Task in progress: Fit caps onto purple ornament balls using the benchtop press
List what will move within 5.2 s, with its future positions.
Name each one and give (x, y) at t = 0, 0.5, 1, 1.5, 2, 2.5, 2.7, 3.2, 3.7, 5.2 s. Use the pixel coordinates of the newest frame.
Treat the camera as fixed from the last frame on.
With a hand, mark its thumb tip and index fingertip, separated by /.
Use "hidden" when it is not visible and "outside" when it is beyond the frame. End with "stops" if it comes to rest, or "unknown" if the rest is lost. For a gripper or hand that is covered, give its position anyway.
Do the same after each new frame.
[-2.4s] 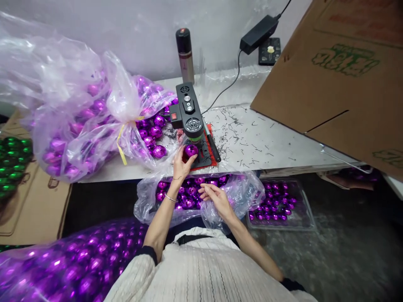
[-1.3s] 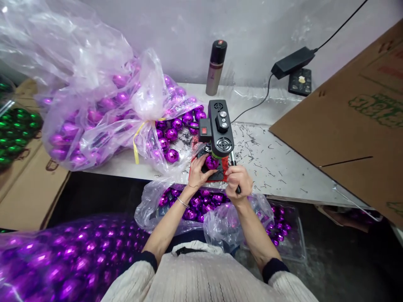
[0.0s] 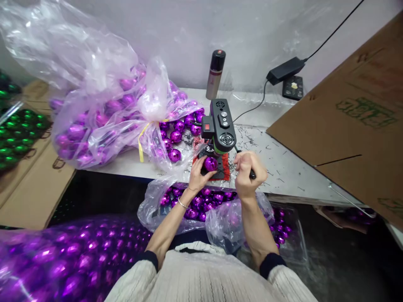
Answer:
black press lever handle: (251, 172) (243, 177) (243, 178) (243, 177) (243, 177) (240, 179) (237, 180) (235, 180) (247, 171) (242, 175)
purple ornament ball: (175, 155) (180, 153) (186, 151) (206, 161) (211, 163) (213, 162) (213, 162) (212, 162) (211, 162) hidden
purple ornament ball: (176, 137) (176, 137) (176, 137) (176, 137) (176, 137) (176, 137) (176, 137) (176, 137) (176, 137) (184, 136)
left hand: (216, 175)/(208, 157) (179, 160)/(186, 154) (190, 155)/(186, 143) (211, 166)/(203, 154) (216, 170)/(209, 156) (219, 168)/(212, 154) (219, 168)/(211, 155) (218, 167)/(211, 155) (215, 168)/(207, 155) (188, 136)/(186, 130)
right hand: (242, 161)/(233, 170) (237, 166)/(230, 176) (236, 166)/(230, 175) (236, 166)/(229, 174) (236, 167)/(229, 174) (233, 171)/(228, 177) (232, 175)/(226, 178) (232, 176)/(225, 178) (243, 158)/(231, 167) (239, 163)/(230, 172)

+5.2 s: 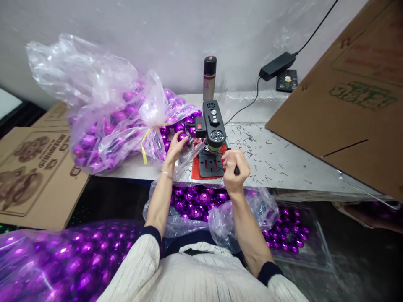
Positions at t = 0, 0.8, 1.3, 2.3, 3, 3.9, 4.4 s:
purple ornament ball: (183, 138) (192, 167) (192, 164) (202, 160) (210, 159) stops
left hand: (187, 138)/(185, 132) (192, 165)/(192, 162) (186, 161)/(187, 157) (206, 161)/(199, 153) (215, 165)/(207, 153) (218, 167)/(210, 154) (218, 166)/(210, 153)
right hand: (230, 155)/(223, 166) (231, 155)/(223, 163) (232, 155)/(224, 164) (230, 155)/(224, 164) (230, 157)/(224, 166) (228, 170)/(222, 173) (229, 166)/(223, 172)

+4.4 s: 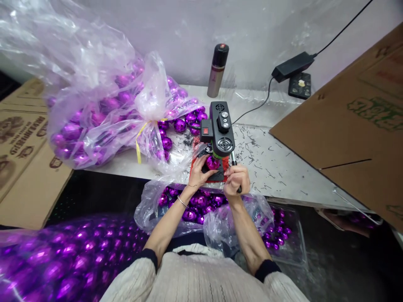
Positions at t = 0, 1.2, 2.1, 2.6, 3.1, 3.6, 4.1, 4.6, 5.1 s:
black press lever handle: (238, 185) (241, 183) (246, 181) (237, 185) (236, 185) (245, 182) stops
purple ornament ball: (213, 163) (198, 219) stops
purple ornament ball: (167, 143) hidden (210, 162) (212, 164) (213, 164) (211, 163) hidden hidden hidden
right hand: (234, 176)/(226, 181) (235, 171)/(228, 179) (238, 167)/(231, 175) (233, 176)/(226, 180) (232, 180)/(224, 182) (239, 170)/(230, 178) stops

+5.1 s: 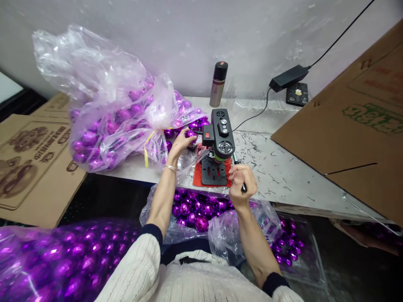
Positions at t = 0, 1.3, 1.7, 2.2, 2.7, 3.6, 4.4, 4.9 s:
purple ornament ball: hidden (187, 138) (187, 138) (187, 138) (187, 138) hidden (213, 166) (215, 166)
right hand: (237, 172)/(229, 181) (238, 170)/(231, 178) (233, 179)/(226, 183) (233, 182)/(226, 184) (240, 168)/(231, 177) (237, 171)/(230, 180) (240, 166)/(232, 174) (238, 170)/(231, 177)

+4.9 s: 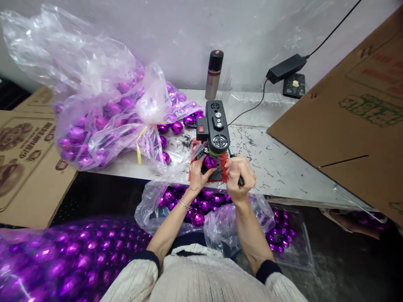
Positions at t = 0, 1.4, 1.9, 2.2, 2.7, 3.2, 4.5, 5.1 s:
black press lever handle: (239, 179) (232, 183) (235, 181) (240, 178) stops
purple ornament ball: (210, 162) (211, 162) (210, 163) (208, 187) hidden hidden hidden hidden
purple ornament ball: (177, 128) (177, 128) (177, 128) (177, 128) (177, 128) hidden (210, 159) (202, 159)
left hand: (215, 168)/(205, 155) (214, 169)/(207, 156) (214, 168)/(207, 156) (212, 195)/(207, 176) (181, 139)/(178, 132) unknown
right hand: (232, 165)/(225, 173) (228, 177)/(221, 179) (230, 171)/(223, 177) (234, 164)/(226, 173) (233, 166)/(225, 175) (233, 164)/(226, 174) stops

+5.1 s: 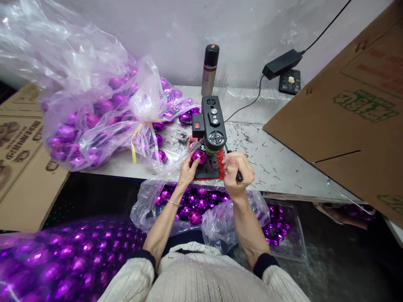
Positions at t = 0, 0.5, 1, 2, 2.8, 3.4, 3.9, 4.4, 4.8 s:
black press lever handle: (238, 174) (237, 175) (234, 178) (229, 180) (231, 178) stops
purple ornament ball: (199, 157) (206, 158) (207, 159) (207, 159) (207, 160) hidden hidden hidden hidden
purple ornament ball: (161, 156) (161, 156) (161, 156) (161, 156) (161, 156) (161, 156) (165, 150) (186, 160) (199, 157)
left hand: (198, 158)/(196, 151) (210, 164)/(203, 152) (211, 166)/(205, 153) (212, 167)/(205, 154) (211, 166)/(205, 153) (182, 177)/(183, 165) (173, 154)/(166, 144) (178, 156)/(182, 151) (202, 159)/(197, 150)
right hand: (230, 160)/(222, 169) (231, 160)/(223, 169) (226, 167)/(220, 173) (224, 175)/(218, 176) (227, 169)/(220, 175) (228, 164)/(221, 173) stops

